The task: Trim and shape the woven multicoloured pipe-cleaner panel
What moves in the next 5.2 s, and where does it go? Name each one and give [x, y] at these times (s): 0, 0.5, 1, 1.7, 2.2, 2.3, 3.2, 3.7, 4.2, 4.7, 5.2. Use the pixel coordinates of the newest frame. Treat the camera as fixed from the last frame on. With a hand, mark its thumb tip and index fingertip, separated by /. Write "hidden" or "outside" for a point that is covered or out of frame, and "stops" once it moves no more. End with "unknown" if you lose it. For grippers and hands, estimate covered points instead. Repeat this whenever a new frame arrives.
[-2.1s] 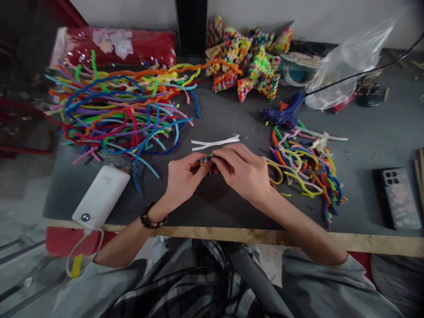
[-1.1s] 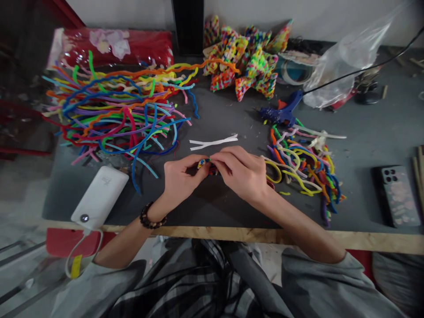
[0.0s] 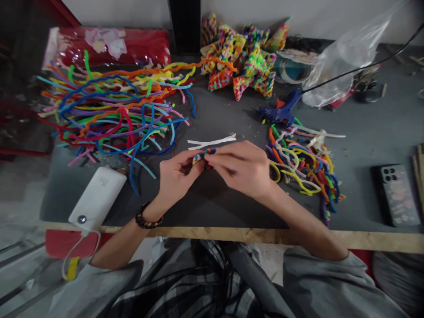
woven multicoloured pipe-cleaner panel: [209, 160] [211, 168] [211, 168] [206, 163] [215, 168] [216, 168] [215, 166] [214, 158] [210, 153] [209, 168] [208, 155]
left hand: [205, 161]/[205, 155] [205, 163]/[206, 160] [206, 164]/[207, 160] [200, 163]/[203, 159] [204, 165]/[207, 159] [203, 165]/[207, 160] [205, 172]/[197, 161] [208, 163]/[208, 153] [205, 159]/[203, 154] [206, 163]/[207, 160] [203, 160]/[203, 156]
right hand: [215, 158]/[206, 160] [219, 156]/[207, 159] [219, 156]/[209, 158] [211, 163]/[204, 165] [214, 160]/[210, 157] [214, 161]/[210, 158] [217, 162]/[211, 164] [215, 171]/[209, 175] [217, 162]/[207, 166] [216, 159]/[203, 157] [211, 165]/[202, 167]

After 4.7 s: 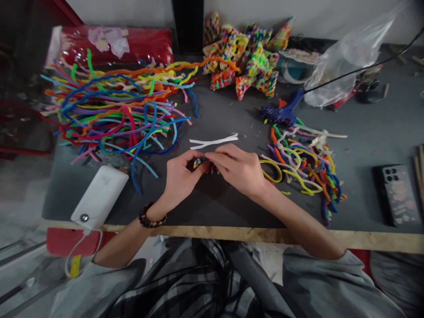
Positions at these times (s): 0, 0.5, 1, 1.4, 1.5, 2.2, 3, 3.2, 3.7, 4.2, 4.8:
woven multicoloured pipe-cleaner panel: [211, 167] [211, 154] [217, 160] [216, 162] [217, 162] [216, 164] [215, 167] [214, 168] [210, 162] stops
left hand: [209, 163]/[209, 160] [205, 159]/[205, 155] [210, 165]/[205, 156] [210, 167]/[193, 165] [211, 167]/[193, 166] [211, 170]/[195, 163] [209, 164]/[210, 161] stops
right hand: [218, 158]/[206, 156] [214, 164]/[204, 166] [214, 160]/[212, 154] [215, 163]/[212, 161] [215, 163]/[213, 161] [218, 162]/[214, 165] [224, 154]/[212, 159] [219, 158]/[209, 161] [216, 159]/[211, 162] [218, 154]/[211, 155] [216, 167]/[204, 170]

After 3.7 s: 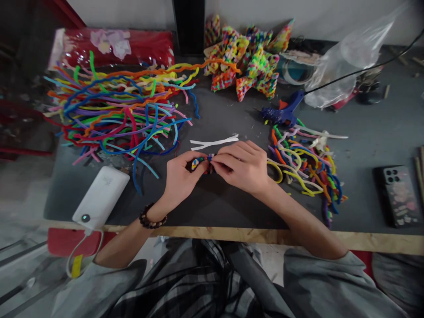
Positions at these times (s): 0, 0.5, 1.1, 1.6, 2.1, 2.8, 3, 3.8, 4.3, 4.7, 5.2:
right hand: [217, 160]/[212, 163] [218, 155]/[211, 156] [216, 168]/[205, 170] [213, 162]/[212, 156] [215, 160]/[213, 160] [218, 159]/[214, 159] [219, 159]/[214, 160] [218, 161]/[207, 164] [212, 161]/[211, 157] [214, 163]/[212, 161] [216, 160]/[214, 161]

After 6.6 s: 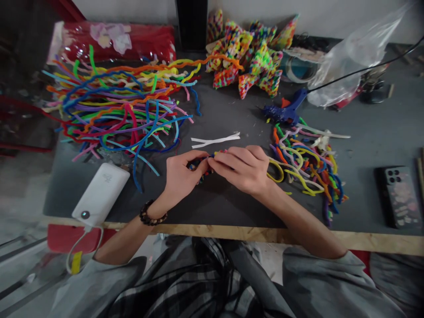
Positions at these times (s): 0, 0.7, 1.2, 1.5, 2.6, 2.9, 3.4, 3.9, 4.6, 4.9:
right hand: [219, 162]/[207, 165] [216, 158]/[214, 153] [219, 155]/[215, 157] [222, 156]/[216, 160] [217, 155]/[217, 154] [219, 153]/[210, 148] [219, 160]/[208, 164] [216, 161]/[214, 158] stops

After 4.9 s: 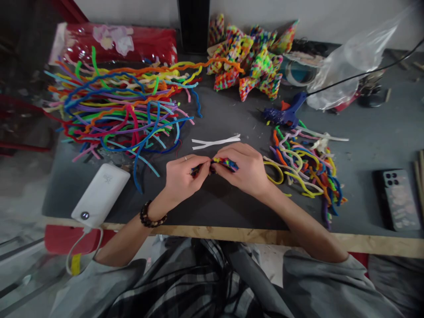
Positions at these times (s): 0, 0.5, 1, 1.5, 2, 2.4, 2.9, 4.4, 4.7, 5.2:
woven multicoloured pipe-cleaner panel: [215, 164] [215, 165] [213, 167] [211, 167] [213, 164] [214, 166] [214, 167] [210, 175] [209, 174] [210, 171]
left hand: [207, 163]/[212, 164] [213, 164]/[213, 161] [210, 163]/[214, 159] [207, 163]/[212, 160] [208, 162]/[213, 160] [209, 164]/[210, 158] [211, 165]/[204, 154] [211, 167]/[214, 163] stops

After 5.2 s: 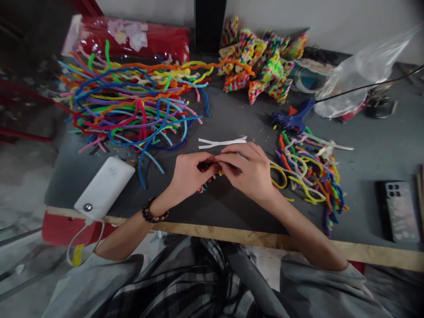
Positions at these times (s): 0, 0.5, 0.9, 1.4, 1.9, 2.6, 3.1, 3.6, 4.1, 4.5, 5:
left hand: [218, 165]/[220, 163] [215, 165]/[219, 163] [215, 166]/[219, 163] [216, 166]/[219, 163] [215, 165]/[219, 162] [217, 167]/[204, 159] [221, 165]/[221, 153] [218, 165]/[221, 164] [216, 165]/[220, 163] [218, 164]/[220, 162] [216, 167]/[213, 159]
right hand: [226, 160]/[216, 159] [227, 162]/[213, 162] [228, 159]/[216, 161] [223, 162]/[219, 149] [220, 165]/[220, 160] [225, 162]/[221, 162] [223, 162]/[219, 148] [225, 161]/[215, 160] [229, 161]/[215, 165] [224, 162]/[222, 151] [223, 164]/[221, 161]

